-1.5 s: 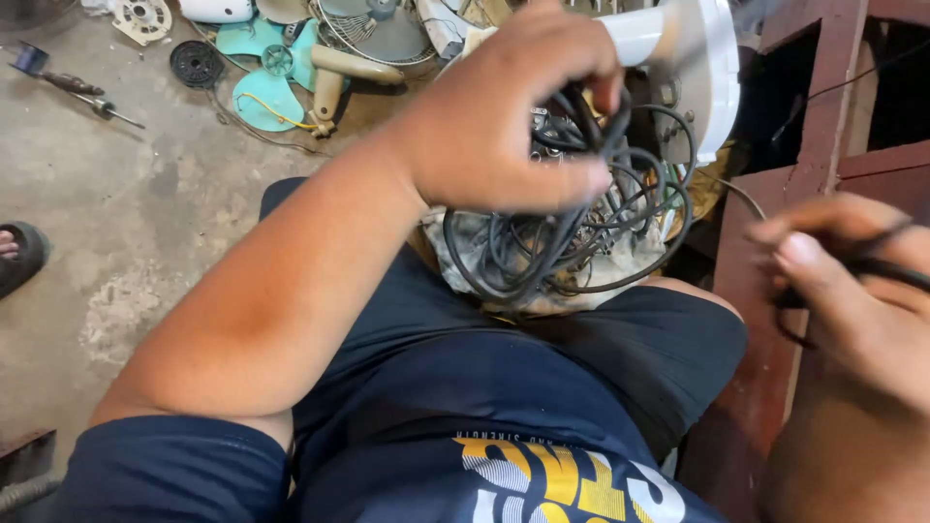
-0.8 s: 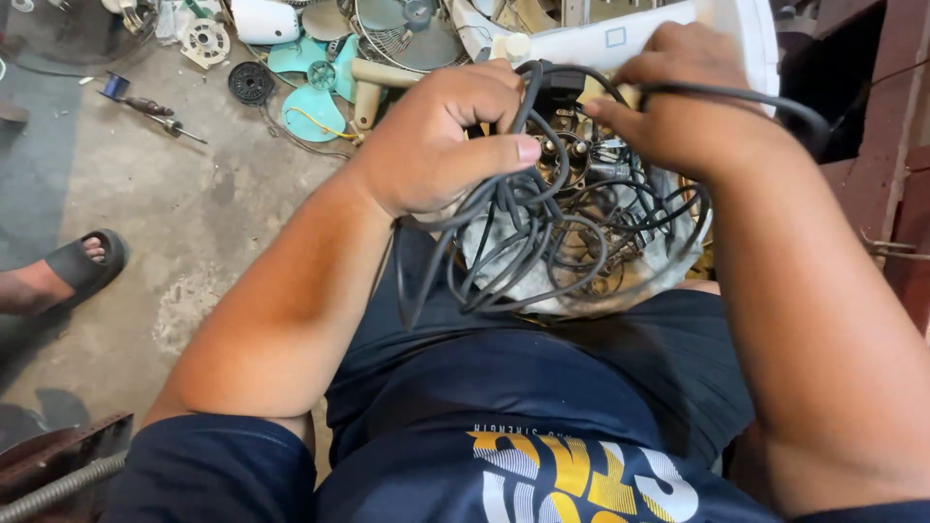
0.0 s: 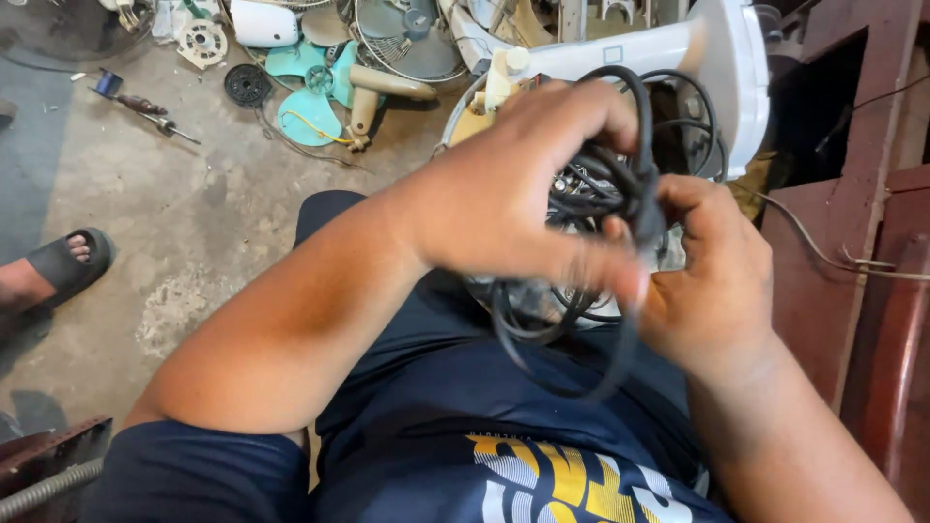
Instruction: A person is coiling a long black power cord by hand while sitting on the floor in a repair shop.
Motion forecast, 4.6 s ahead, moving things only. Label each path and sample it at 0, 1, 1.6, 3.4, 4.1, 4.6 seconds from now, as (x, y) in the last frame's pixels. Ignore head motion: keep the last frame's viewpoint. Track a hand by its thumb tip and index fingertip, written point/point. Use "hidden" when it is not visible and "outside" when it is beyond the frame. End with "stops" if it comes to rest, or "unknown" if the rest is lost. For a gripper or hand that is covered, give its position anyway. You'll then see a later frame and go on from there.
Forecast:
long black power cord with plug: (599, 218) (744, 256) (695, 236) (628, 234) (648, 262) (630, 270)
left hand: (632, 271)/(618, 150) (677, 150)/(588, 144) (595, 123)/(628, 94) (606, 148)/(608, 149) (624, 228)/(594, 240) (619, 225)/(644, 218)
right hand: (632, 225)/(657, 193) outside (752, 236)/(785, 232) (922, 496)/(901, 419) (693, 385)/(655, 344) (705, 466)/(640, 439)

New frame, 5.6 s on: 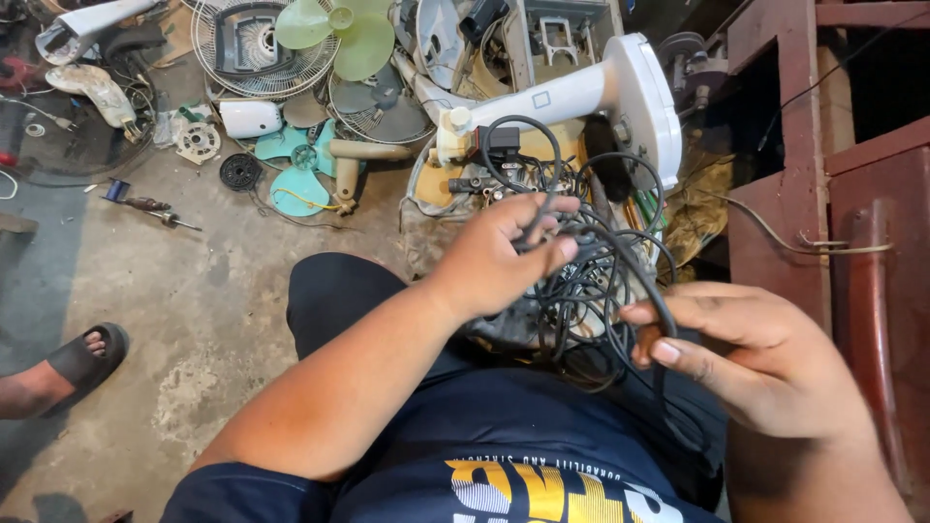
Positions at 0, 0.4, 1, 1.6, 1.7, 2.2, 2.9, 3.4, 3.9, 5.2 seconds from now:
long black power cord with plug: (596, 276) (583, 278) (598, 289) (593, 281) (583, 279) (551, 284) (533, 288) (508, 291) (503, 293) (409, 261)
left hand: (563, 251)/(569, 221) (553, 258)/(530, 226) (508, 250)/(488, 155) (563, 266)/(560, 254) (569, 286)/(566, 270) (478, 258)/(465, 278) (434, 266)/(400, 280) (318, 239)/(278, 260) (447, 249)/(437, 199) (249, 228)/(257, 236)
right hand: (661, 361)/(629, 322) (704, 368)/(678, 337) (708, 379)/(680, 351) (628, 322)/(562, 296) (618, 305)/(557, 276) (566, 293)/(581, 239) (576, 259)/(577, 243) (565, 257)/(561, 199) (490, 260)/(482, 216) (534, 338)/(531, 328)

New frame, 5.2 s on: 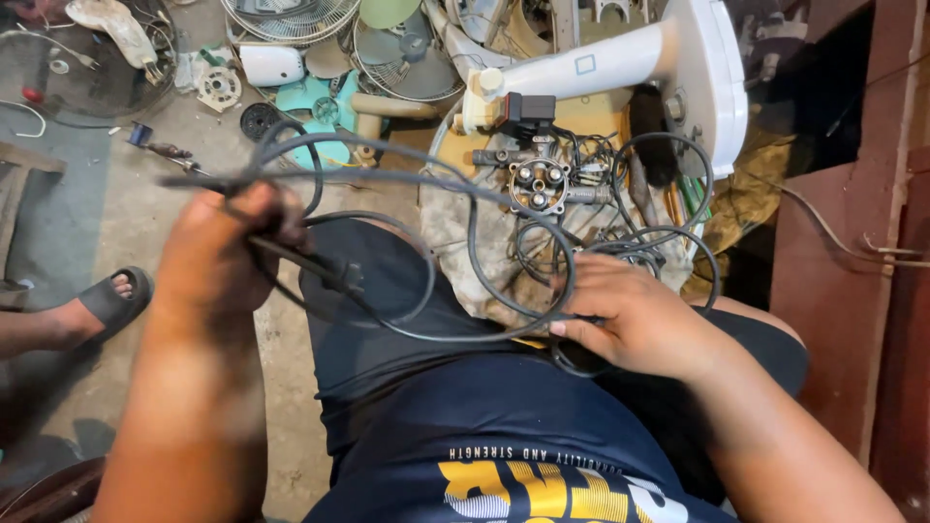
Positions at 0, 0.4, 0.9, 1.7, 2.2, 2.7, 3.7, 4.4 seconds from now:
long black power cord with plug: (429, 240) (458, 261) (447, 264) (424, 269) (412, 238) (472, 243) (485, 209) (534, 205)
left hand: (258, 196)/(267, 205) (440, 348)/(419, 278) (437, 241)/(397, 255) (384, 263)/(331, 239) (353, 183)/(316, 193) (433, 279)/(406, 193) (416, 112)/(385, 96) (463, 106)/(440, 106)
right hand: (558, 328)/(555, 318) (507, 305)/(505, 296) (505, 304)/(505, 289) (518, 321)/(512, 278) (507, 349)/(502, 318) (519, 311)/(517, 282) (723, 254)/(763, 245) (709, 185)/(730, 132)

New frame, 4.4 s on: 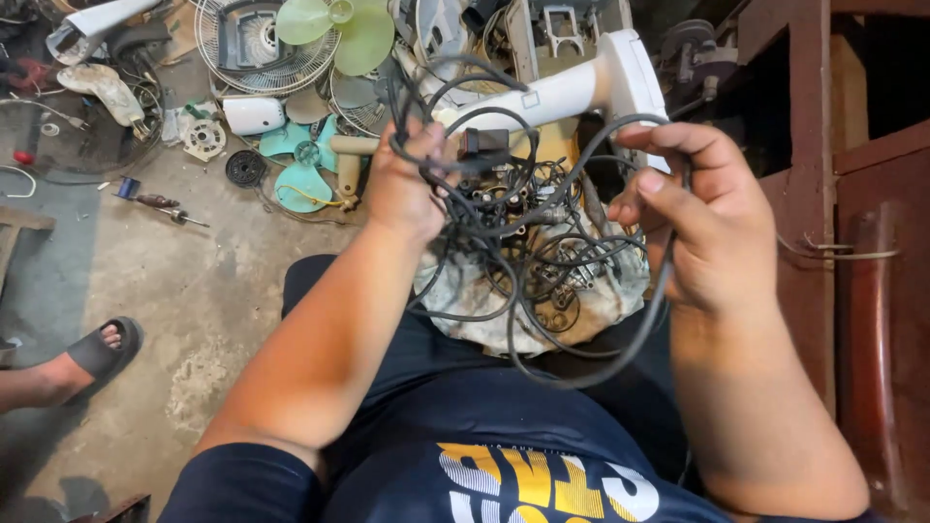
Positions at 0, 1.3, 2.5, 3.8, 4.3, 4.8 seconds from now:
long black power cord with plug: (501, 218) (491, 218) (472, 202) (458, 193) (460, 209) (472, 215)
left hand: (435, 135)/(415, 136) (499, 266)/(455, 225) (391, 151)/(412, 153) (421, 170)/(415, 171) (462, 232)/(419, 177) (464, 251)/(443, 190)
right hand: (647, 188)/(660, 142) (516, 238)/(512, 195) (474, 320)/(474, 265) (513, 300)/(516, 273) (555, 276)/(551, 255) (616, 254)/(614, 242)

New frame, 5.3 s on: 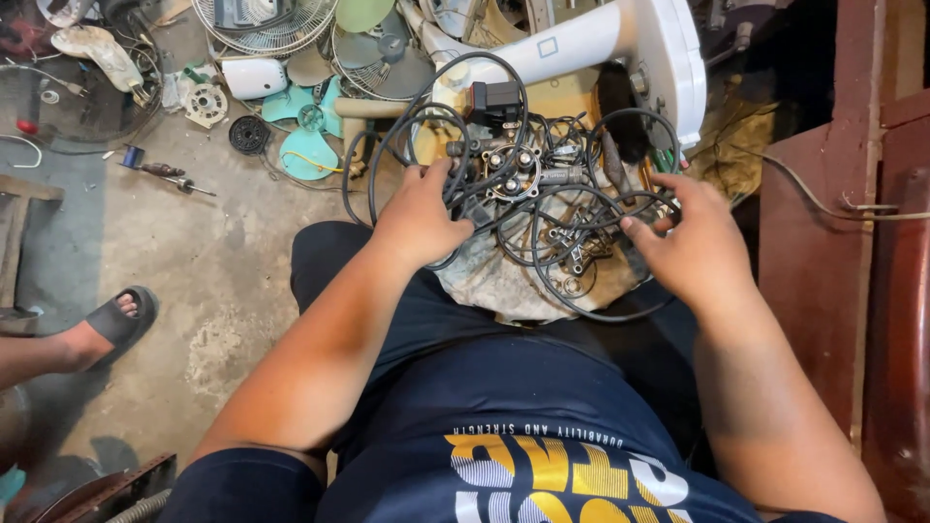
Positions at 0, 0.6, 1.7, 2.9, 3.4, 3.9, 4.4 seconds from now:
long black power cord with plug: (487, 189) (439, 200) (284, 254) (263, 208) (408, 182) (310, 179) (384, 178)
left hand: (464, 222)/(442, 164) (387, 182)/(386, 141) outside (31, 144)/(14, 123) (424, 166)/(388, 80) (153, 74)/(154, 61) (381, 117)/(317, 61)
right hand: (632, 227)/(655, 182) (643, 222)/(653, 213) (660, 203)/(660, 179) (722, 238)/(719, 196) (659, 218)/(643, 192) (621, 222)/(627, 210) (755, 139)/(839, 99)

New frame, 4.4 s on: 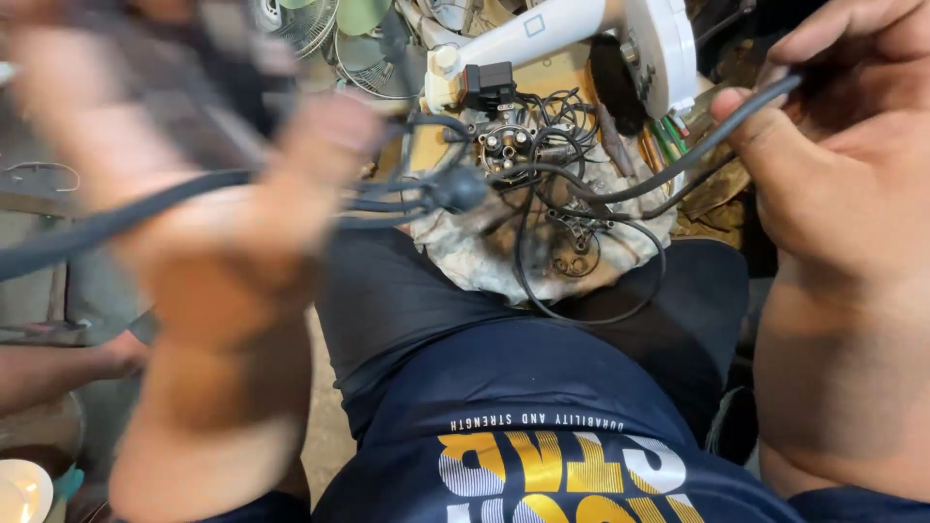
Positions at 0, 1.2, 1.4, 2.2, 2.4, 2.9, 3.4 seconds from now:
long black power cord with plug: (349, 174) (286, 150) (322, 136) (460, 113) (504, 122) (547, 178) (567, 175)
left hand: (332, 113)/(268, 68) (218, 103)/outside (270, 161)/(136, 9) (472, 99)/(417, 24) (514, 93)/(471, 17) (545, 153)/(521, 97) (503, 180)/(500, 115)
right hand: (726, 99)/(804, 47) (701, 164)/(727, 192) (761, 32)/(805, 38) (613, 133)/(617, 127) (550, 255)/(563, 189) (661, 272)/(640, 264) (829, 198)/(784, 205)

